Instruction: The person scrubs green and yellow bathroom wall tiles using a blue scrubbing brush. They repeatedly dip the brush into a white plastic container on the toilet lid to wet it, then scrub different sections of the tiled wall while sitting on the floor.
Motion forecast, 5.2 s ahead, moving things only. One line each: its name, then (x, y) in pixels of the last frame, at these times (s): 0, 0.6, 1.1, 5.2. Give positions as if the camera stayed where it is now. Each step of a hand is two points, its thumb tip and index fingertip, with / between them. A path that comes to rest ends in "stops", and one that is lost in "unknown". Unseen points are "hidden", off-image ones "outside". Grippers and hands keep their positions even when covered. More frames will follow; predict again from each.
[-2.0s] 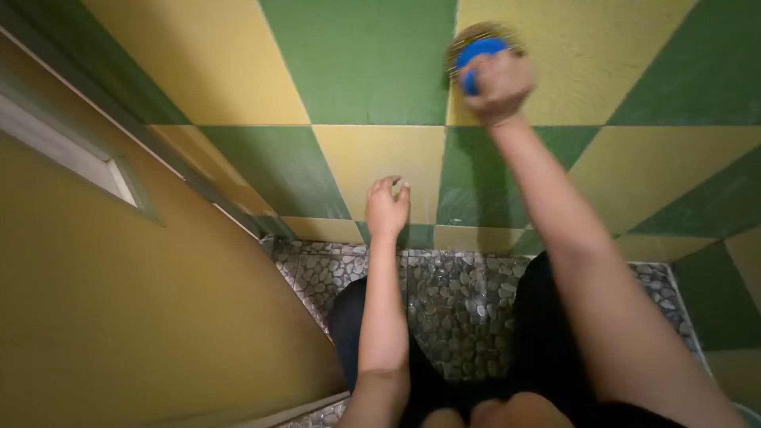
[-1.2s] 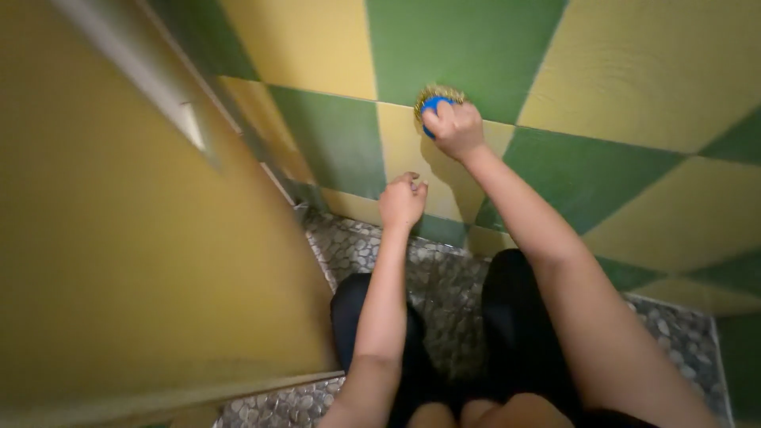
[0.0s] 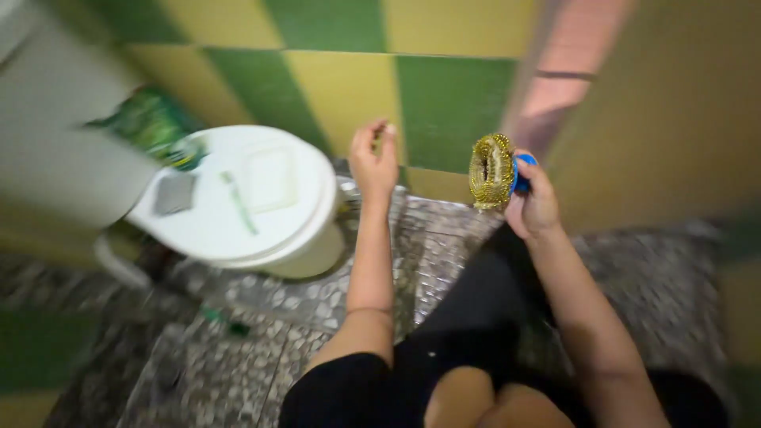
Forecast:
gold wire scrubbing brush with blue handle: (499, 172) (254, 167) (278, 189) hidden
left hand: (390, 133)/(386, 126) (232, 210)/(223, 216) (263, 204)/(246, 204) outside
right hand: (525, 163)/(511, 153) (266, 180)/(252, 154) (285, 185)/(270, 170) unknown

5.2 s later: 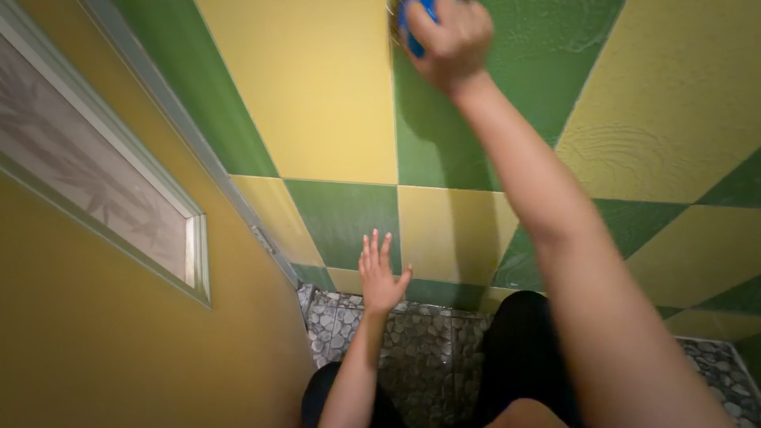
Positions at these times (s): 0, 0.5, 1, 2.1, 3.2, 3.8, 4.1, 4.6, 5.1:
gold wire scrubbing brush with blue handle: (415, 18) (398, 13) (450, 20) (461, 132) (499, 174) (539, 165) (551, 97) (560, 52) (590, 40)
right hand: (425, 39)/(429, 20) (401, 29)/(398, 13) (440, 25)/(446, 4) (444, 140)/(447, 140) (485, 177)/(490, 180) (522, 168)/(530, 169) (538, 104)/(545, 105) (540, 64)/(551, 59) (567, 43)/(582, 40)

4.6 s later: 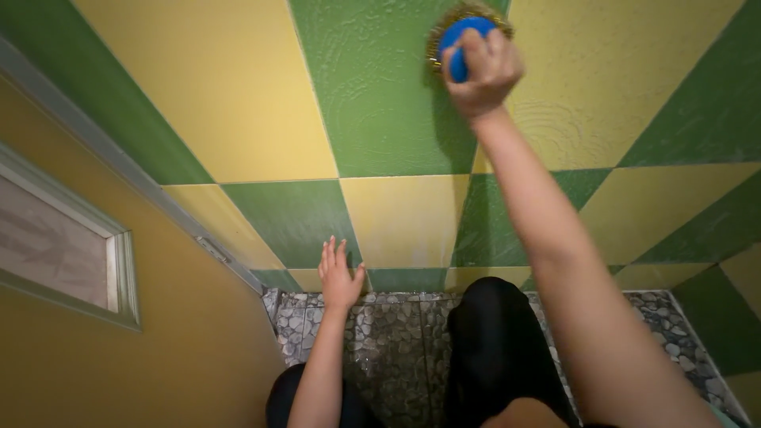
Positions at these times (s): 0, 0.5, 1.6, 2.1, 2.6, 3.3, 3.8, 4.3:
gold wire scrubbing brush with blue handle: (468, 42) (493, 29) (435, 19) outside (408, 55) (405, 175) (408, 201) (386, 219)
left hand: (361, 266)/(343, 241) (360, 264)/(344, 238) (362, 263)/(342, 237) (353, 260)/(336, 242) (352, 266)/(336, 248) (342, 264)/(327, 256) stops
right hand: (453, 54)/(461, 49) (474, 32)/(485, 29) (423, 31)/(430, 13) outside (396, 63)/(401, 57) (395, 185)/(397, 184) (399, 210)/(397, 208) (385, 226)/(380, 227)

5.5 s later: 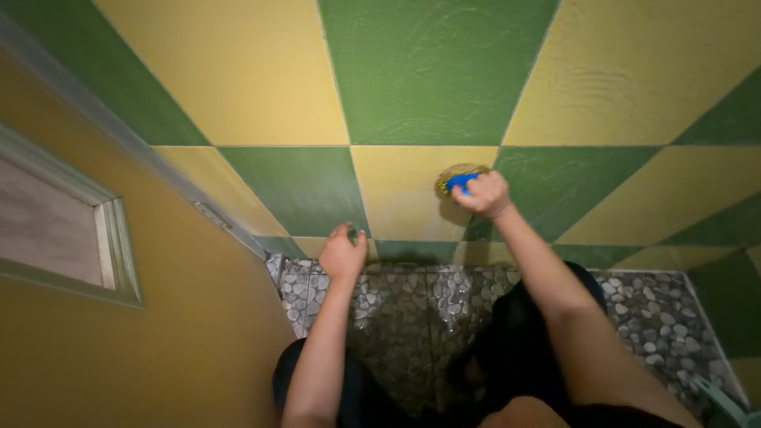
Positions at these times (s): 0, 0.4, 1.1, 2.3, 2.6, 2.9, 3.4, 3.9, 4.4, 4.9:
gold wire scrubbing brush with blue handle: (463, 183) (464, 201) (455, 191) (457, 241) (441, 232) (445, 242) (441, 248) (407, 239) (393, 242) (390, 236)
left hand: (361, 233)/(348, 224) (377, 239)/(364, 228) (462, 206)/(449, 201) (447, 240)/(447, 244) (438, 233)/(442, 235) (445, 237)/(449, 240) (437, 240)/(441, 243) (403, 230)/(406, 231) (382, 241)/(385, 244) (379, 238)/(377, 244)
right hand: (460, 187)/(456, 191) (461, 204)/(457, 207) (471, 214)/(457, 188) (525, 207)/(512, 190) (537, 209)/(525, 193) (531, 206)/(517, 189) (526, 210)/(512, 193) (520, 207)/(507, 192) (494, 218)/(478, 203) (484, 217)/(468, 204)

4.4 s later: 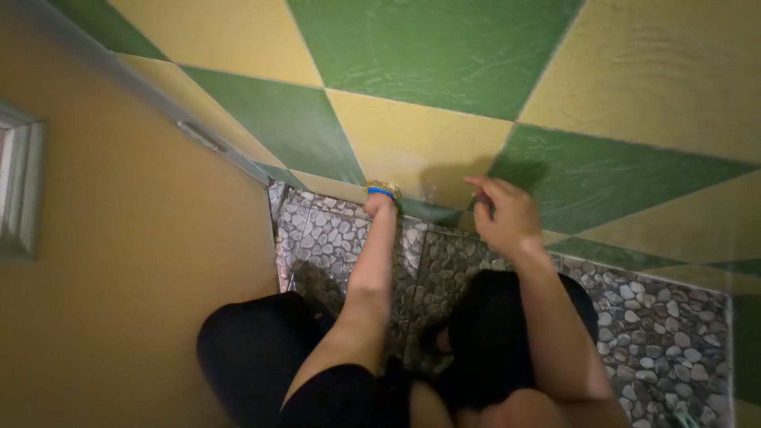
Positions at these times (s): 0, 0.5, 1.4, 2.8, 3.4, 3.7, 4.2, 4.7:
gold wire scrubbing brush with blue handle: (382, 191) (379, 185) (421, 150) (413, 164) (353, 125) (320, 134) (345, 106) (312, 96)
left hand: (370, 188)/(373, 191) (365, 185)/(364, 190) (418, 159)/(414, 164) (411, 166)/(406, 179) (344, 127)/(342, 135) (303, 131)/(303, 137) (333, 106)/(323, 105) (303, 97)/(302, 106)
right hand: (481, 200)/(466, 178) (469, 197)/(454, 177) (470, 188)/(457, 170) (488, 191)/(475, 175) (480, 197)/(467, 180) (488, 199)/(474, 181) (488, 206)/(475, 190) (435, 197)/(423, 182)

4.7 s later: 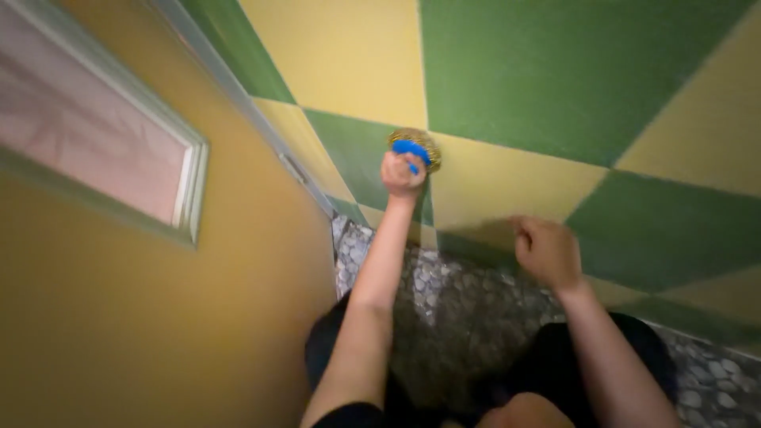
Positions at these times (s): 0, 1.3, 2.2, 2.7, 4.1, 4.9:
gold wire scrubbing brush with blue handle: (413, 151) (357, 146) (369, 164) (382, 171) (411, 220) (406, 219)
left hand: (406, 152)/(404, 158) (344, 144)/(343, 148) (359, 164)/(359, 169) (378, 171)/(377, 177) (396, 217)/(393, 222) (386, 219)/(391, 222)
right hand: (519, 232)/(507, 219) (464, 226)/(450, 213) (452, 227)/(438, 214) (453, 224)/(440, 215) (453, 216)/(441, 217) (446, 214)/(436, 215)

